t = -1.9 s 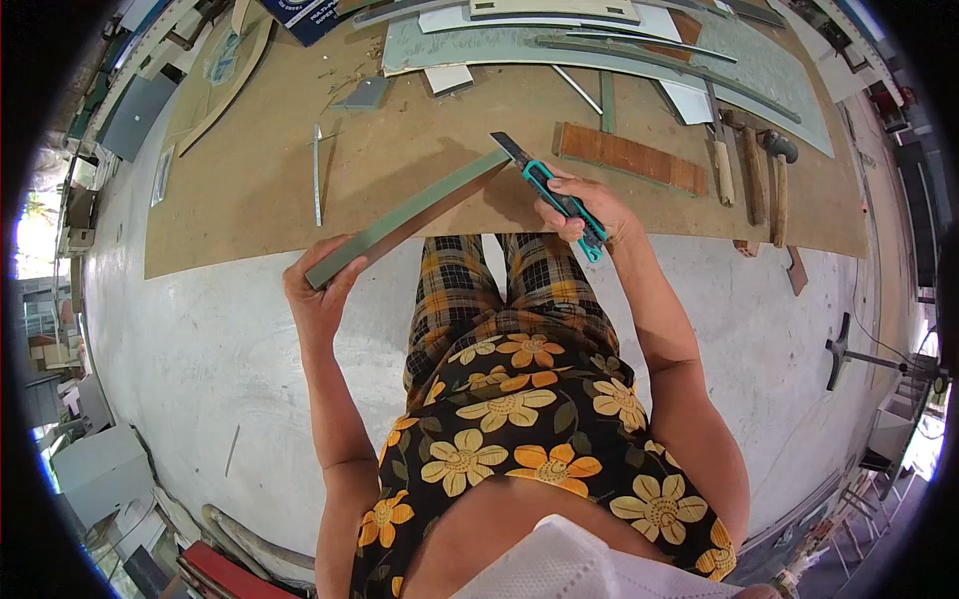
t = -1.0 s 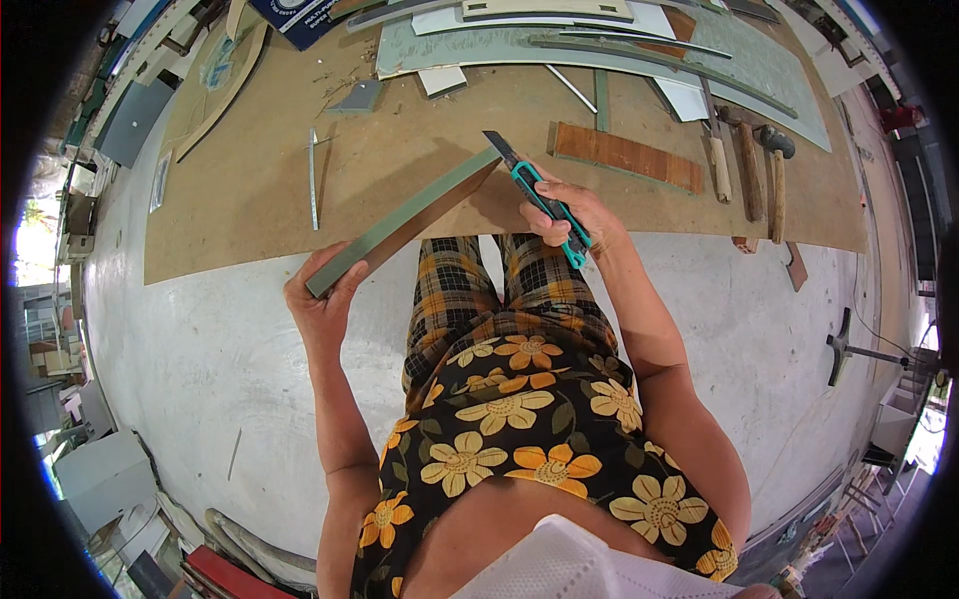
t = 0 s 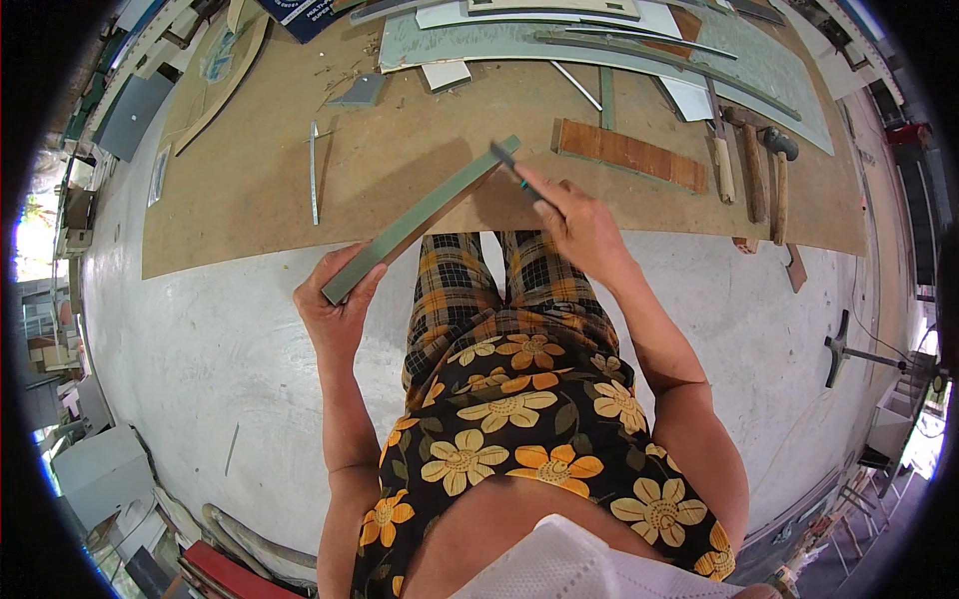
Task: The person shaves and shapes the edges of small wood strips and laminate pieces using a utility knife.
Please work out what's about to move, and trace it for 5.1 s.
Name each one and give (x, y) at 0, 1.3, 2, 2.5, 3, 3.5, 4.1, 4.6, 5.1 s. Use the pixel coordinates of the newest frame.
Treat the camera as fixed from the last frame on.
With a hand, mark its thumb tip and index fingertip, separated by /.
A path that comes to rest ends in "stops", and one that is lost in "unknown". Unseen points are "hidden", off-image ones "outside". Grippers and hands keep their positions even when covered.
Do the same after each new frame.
teal utility knife: (530, 186) (546, 176) (542, 193) (533, 181) (554, 188) (513, 199) (512, 195) (524, 176) (531, 172)
wide wood-grain board with green edge: (418, 216) (457, 231) (454, 227) (449, 222) (443, 220) (436, 216) (425, 214) (418, 208) (418, 205)
left hand: (378, 265)/(364, 248) (432, 281)/(415, 256) (432, 282)/(411, 254) (430, 276)/(408, 250) (416, 274)/(395, 249) (404, 267)/(386, 246) (391, 257)/(373, 241) (371, 246)/(356, 234) (371, 239)/(357, 225)
right hand: (538, 210)/(517, 170) (547, 198)/(543, 158) (544, 212)/(540, 170) (537, 195)/(532, 154) (557, 204)/(553, 165) (522, 225)/(508, 178) (524, 208)/(513, 163) (529, 191)/(518, 153) (534, 183)/(526, 145)

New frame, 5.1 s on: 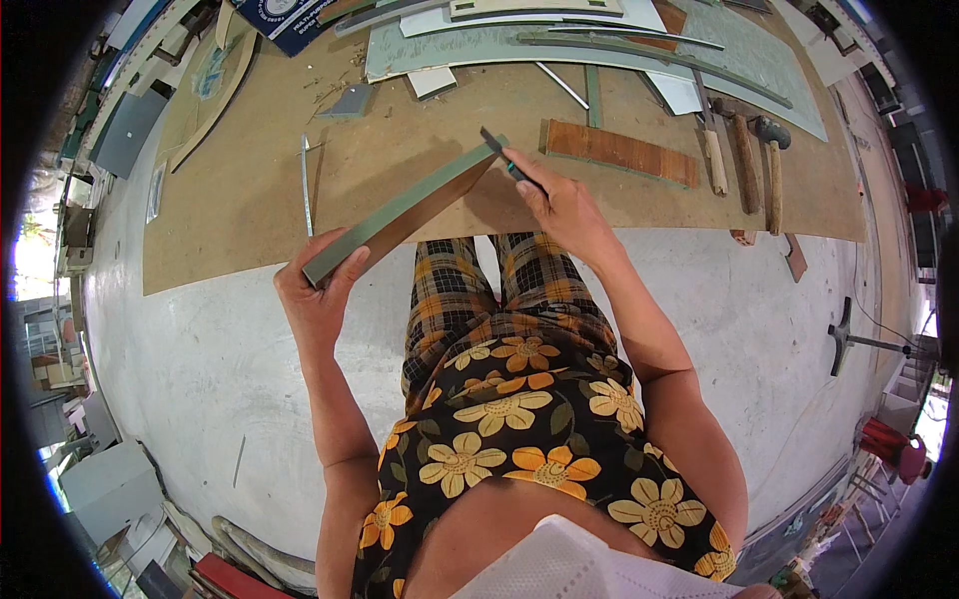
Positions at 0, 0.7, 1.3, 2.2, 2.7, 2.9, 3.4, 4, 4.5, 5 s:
teal utility knife: (518, 174) (520, 178) (515, 182) (517, 190) (535, 210) (552, 205) (574, 204) stops
wide wood-grain board with green edge: (406, 213) (407, 212) (408, 222) (403, 221) (391, 226) (389, 224) (398, 36) outside stops
left hand: (361, 248)/(347, 235) (372, 246)/(356, 235) (382, 257)/(364, 244) (391, 262)/(373, 245) (370, 265)/(356, 254) (347, 259)/(339, 253) (298, 83)/(309, 86) (435, 3)/outside (430, 13)/(445, 29) (339, 169)/(343, 168)
right hand: (521, 185)/(512, 147) (524, 194)/(512, 157) (513, 201)/(504, 156) (527, 199)/(516, 161) (538, 218)/(531, 188) (551, 220)/(546, 192) (574, 214)/(571, 186) (563, 226)/(564, 197) (562, 223)/(565, 193) (567, 218)/(568, 189)

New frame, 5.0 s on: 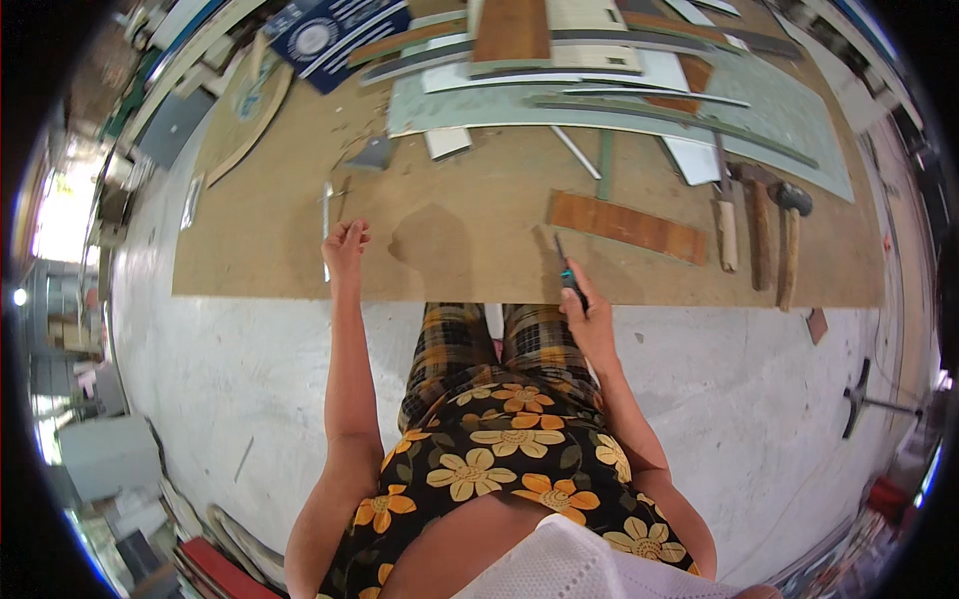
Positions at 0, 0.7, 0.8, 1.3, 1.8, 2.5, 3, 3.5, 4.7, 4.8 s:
teal utility knife: (569, 280) (579, 271) (578, 271) (576, 273) (578, 274) (579, 277) (577, 276) (578, 272) (554, 273) (540, 269)
thin metal ruler: (327, 222) (332, 218) (330, 219) (349, 182) (403, 109) stops
small gray curved laminate piece: (372, 154) (372, 154) (372, 154) (372, 154) (372, 154) (372, 154) (363, 151) (353, 197) (448, 254) (450, 256)
left hand: (358, 222)/(362, 220) (338, 253)/(331, 254) (334, 251)/(332, 253) (343, 216)/(347, 216) (398, 135)/(403, 132) (409, 130)/(397, 123) (382, 157)/(356, 143) (339, 197)/(365, 172) (447, 248)/(442, 240) (448, 250)/(442, 239)
right hand: (567, 292)/(571, 262) (572, 282)/(579, 254) (573, 281)/(581, 250) (571, 283)/(583, 253) (572, 288)/(579, 260) (571, 287)/(581, 260) (572, 286)/(582, 257) (574, 285)/(581, 256) (549, 294)/(565, 255) (541, 293)/(558, 250)

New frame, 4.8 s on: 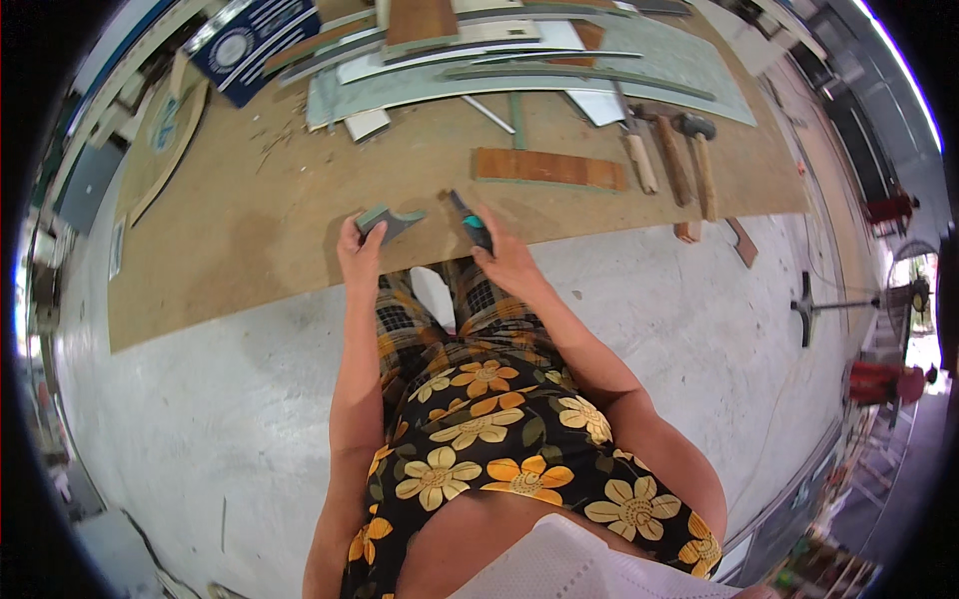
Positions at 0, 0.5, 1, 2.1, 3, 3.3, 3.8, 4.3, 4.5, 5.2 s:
teal utility knife: (474, 225) (433, 174) (445, 200) (424, 249) (442, 273) (450, 250) (430, 250) (425, 248) (426, 247) (417, 236)
small gray curved laminate piece: (385, 225) (387, 224) (380, 224) (408, 215) (397, 215) (390, 219) (393, 219) (387, 220) stops
left hand: (381, 224)/(373, 216) (375, 231)/(368, 218) (379, 234)/(373, 224) (392, 239)/(386, 223) (392, 231)/(380, 216) (386, 229)/(370, 201) (390, 242)/(367, 199) (390, 243)/(370, 200) (390, 243)/(371, 201) (384, 231)/(379, 219)
right hand: (479, 247)/(487, 203) (434, 208)/(442, 163) (448, 226)/(454, 189) (436, 273)/(433, 241) (452, 289)/(446, 266) (459, 270)/(455, 241) (439, 268)/(435, 239) (436, 267)/(430, 237) (436, 267)/(429, 238) (426, 261)/(421, 231)

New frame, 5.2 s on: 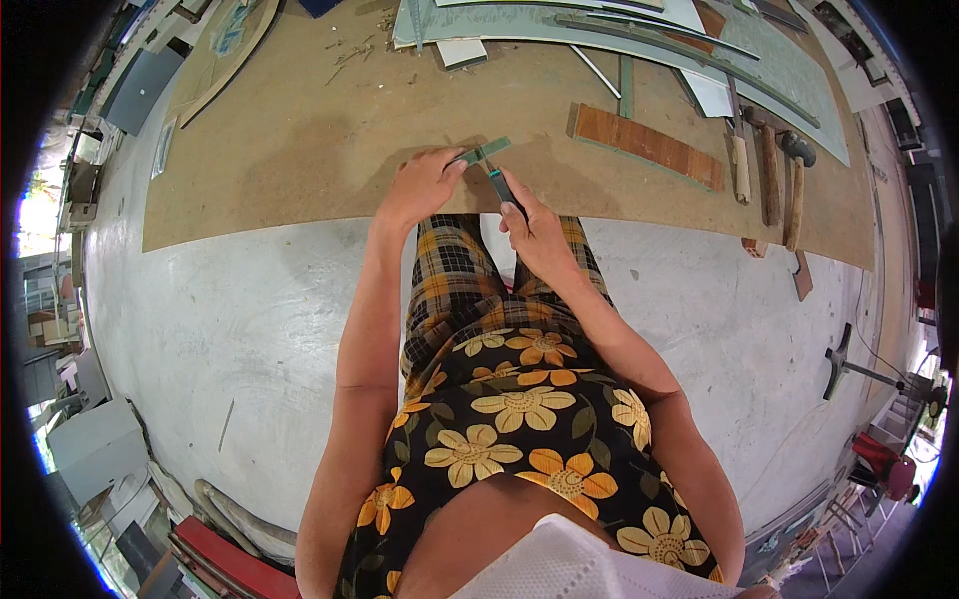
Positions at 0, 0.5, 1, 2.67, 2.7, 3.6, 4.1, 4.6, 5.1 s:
teal utility knife: (499, 181) (488, 183) (490, 183) (489, 163) (490, 163) (515, 206) (526, 203) (513, 199) (495, 195)
left hand: (463, 167)/(459, 154) (463, 175)/(454, 159) (461, 171)/(451, 156) (473, 169)/(459, 155) (473, 168)/(458, 155) (469, 170)/(461, 160) (476, 174)/(451, 132) (477, 195)/(452, 150) (467, 204)/(455, 152)
right hand: (503, 209)/(504, 176) (499, 210)/(496, 173) (499, 209)/(497, 172) (499, 182)/(493, 154) (499, 184)/(494, 155) (524, 232)/(519, 194) (531, 226)/(530, 189) (518, 225)/(518, 192) (503, 217)/(501, 184)

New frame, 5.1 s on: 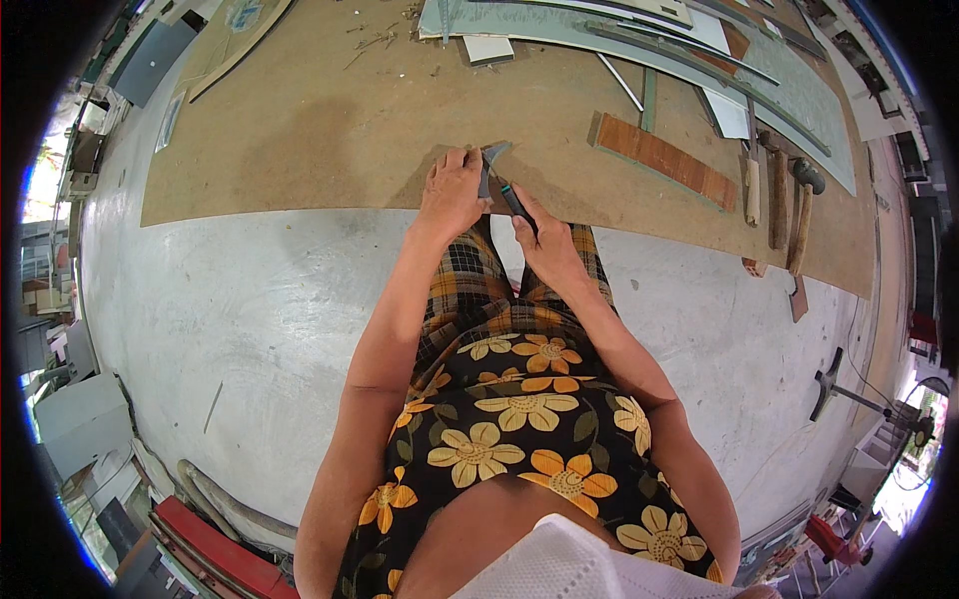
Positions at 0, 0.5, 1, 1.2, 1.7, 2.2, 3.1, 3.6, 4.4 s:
left hand: (480, 203)/(472, 150) (484, 196)/(474, 155) (484, 187)/(477, 160) (486, 191)/(480, 159) (473, 178)/(478, 156) stops
right hand: (517, 219)/(517, 186) (518, 220)/(519, 185) (518, 217)/(517, 187) (517, 214)/(518, 187) (510, 196)/(512, 174) (513, 205)/(518, 184) stops

